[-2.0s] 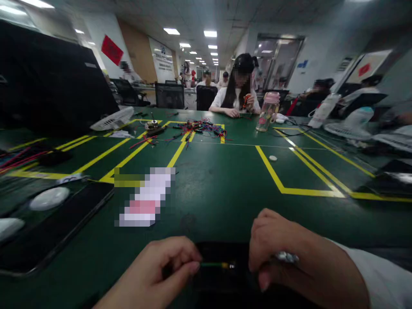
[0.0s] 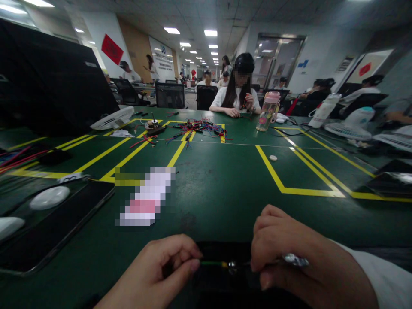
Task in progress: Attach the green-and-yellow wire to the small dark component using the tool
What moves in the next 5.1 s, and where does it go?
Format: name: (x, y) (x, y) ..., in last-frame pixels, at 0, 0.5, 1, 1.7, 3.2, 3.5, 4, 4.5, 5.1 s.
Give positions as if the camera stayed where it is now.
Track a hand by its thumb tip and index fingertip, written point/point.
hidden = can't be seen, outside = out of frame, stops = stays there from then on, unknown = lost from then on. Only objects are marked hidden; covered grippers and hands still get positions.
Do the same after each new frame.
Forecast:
small silver wrench: (282, 260) (276, 257) (283, 251) (274, 252) (273, 270) (276, 267) (278, 247) (274, 252) (280, 253)
left hand: (200, 259)/(199, 268) (200, 259)/(199, 269) (199, 260)/(200, 266) (199, 260)/(199, 266) (192, 265)/(218, 266) (192, 262)/(220, 264) (204, 254)/(221, 253) (193, 260)/(220, 266) (193, 263)/(220, 267)
right hand: (253, 278)/(263, 280) (247, 276)/(258, 274) (261, 265)/(271, 273) (247, 269)/(257, 273) (240, 291)/(260, 280) (254, 278)/(257, 287) (264, 263)/(261, 271) (253, 272)/(256, 275) (264, 263)/(261, 276)

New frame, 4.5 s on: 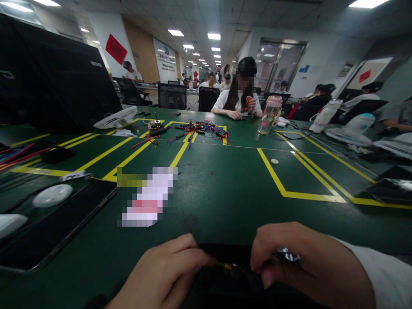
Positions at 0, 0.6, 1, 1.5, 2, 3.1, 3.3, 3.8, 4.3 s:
small silver wrench: (278, 256) (285, 257) (285, 256) (276, 262) (284, 249) (279, 272) (285, 248) (275, 259) (279, 276)
right hand: (257, 276)/(260, 278) (269, 267)/(266, 279) (265, 273)/(264, 286) (253, 283)/(259, 283) (269, 260)/(266, 271) (251, 298)/(259, 293) (268, 266)/(264, 270) (254, 274)/(259, 277) (258, 308)/(267, 295)

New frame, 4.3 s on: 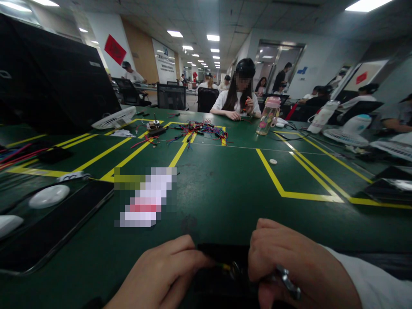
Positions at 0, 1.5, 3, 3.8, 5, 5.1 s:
small silver wrench: (277, 276) (278, 257) (273, 266) (277, 260) stops
right hand: (255, 308)/(265, 295) (258, 276)/(262, 279) (250, 289)/(255, 284) (256, 267)/(256, 287) stops

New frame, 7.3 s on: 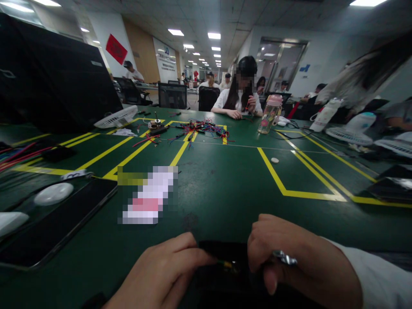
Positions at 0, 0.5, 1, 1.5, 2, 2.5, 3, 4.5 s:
small silver wrench: (274, 257) (274, 256) (272, 253) (274, 257) (277, 258) (273, 257) (281, 251) (273, 261)
right hand: (255, 277)/(261, 282) (255, 270)/(256, 281) (253, 271)/(259, 280) (254, 275)/(262, 278) (255, 268)/(256, 283) (249, 273)/(258, 281) (262, 268)/(262, 278) (254, 277)/(263, 288)

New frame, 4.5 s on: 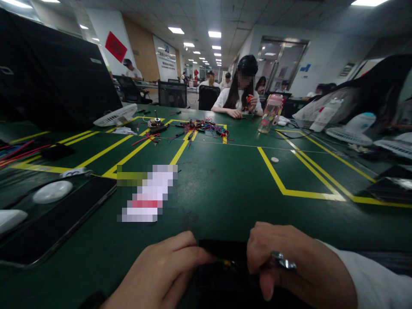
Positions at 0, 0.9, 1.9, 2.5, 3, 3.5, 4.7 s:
small silver wrench: (272, 260) (273, 263) (275, 251) (275, 255) (274, 249) (275, 254) (279, 253)
left hand: (197, 262)/(224, 268) (197, 261)/(224, 269) (198, 259)/(229, 260) (197, 260)/(226, 265) (203, 257)/(223, 256) (197, 261)/(227, 262) (197, 260)/(228, 259)
right hand: (253, 275)/(262, 287) (249, 284)/(267, 282) (257, 263)/(260, 277) (255, 265)/(258, 281) (251, 264)/(261, 266) (253, 264)/(258, 277) (259, 256)/(256, 270)

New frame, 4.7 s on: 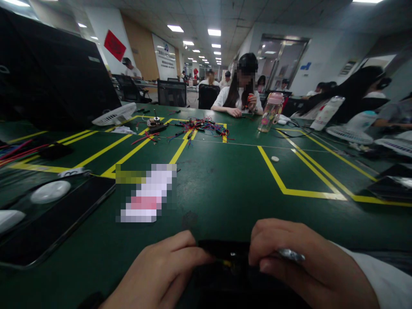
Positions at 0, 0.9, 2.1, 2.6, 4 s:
small silver wrench: (279, 254) (284, 262) (283, 254) (280, 263) (283, 261)
right hand: (259, 257)/(256, 271) (263, 265)/(263, 286) (260, 262)/(267, 270) (256, 262)/(262, 286) (259, 272)/(269, 280)

